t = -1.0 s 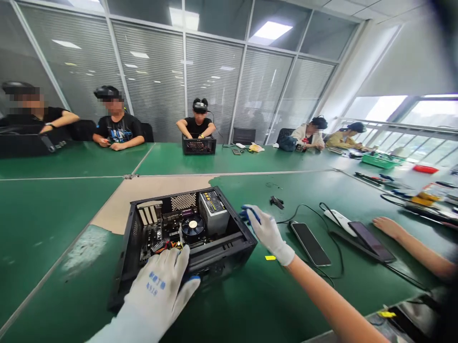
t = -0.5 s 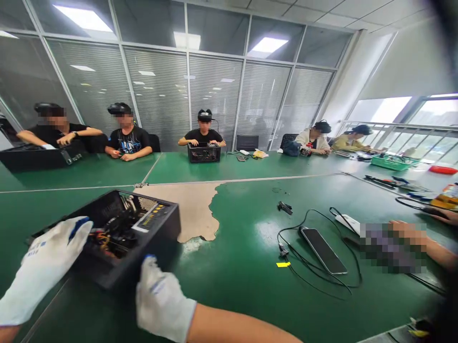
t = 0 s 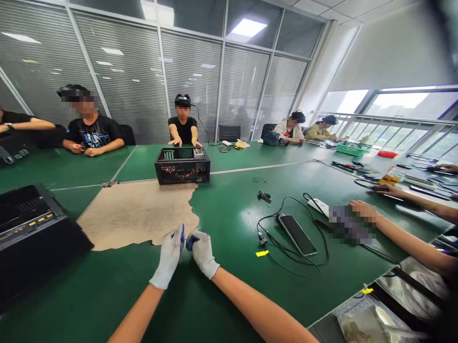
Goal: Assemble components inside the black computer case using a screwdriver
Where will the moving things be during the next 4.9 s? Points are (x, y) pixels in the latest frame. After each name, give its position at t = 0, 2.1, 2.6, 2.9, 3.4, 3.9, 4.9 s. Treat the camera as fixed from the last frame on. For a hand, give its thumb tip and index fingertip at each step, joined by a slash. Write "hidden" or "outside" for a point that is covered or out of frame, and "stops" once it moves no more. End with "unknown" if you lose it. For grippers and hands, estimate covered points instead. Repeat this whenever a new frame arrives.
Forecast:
black open computer case: (182, 166) (191, 229) (156, 235) (7, 234) stops
left hand: (181, 230)/(184, 243) (177, 222)/(177, 211) (123, 234)/(131, 225) (178, 233)/(179, 234) (192, 218)/(197, 225) stops
right hand: (189, 245)/(182, 251) (199, 207)/(198, 204) (178, 240)/(176, 233) unknown

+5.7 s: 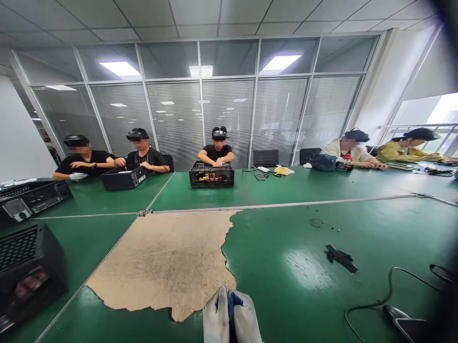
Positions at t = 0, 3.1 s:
left hand: (226, 285)/(229, 294) (226, 283)/(232, 303)

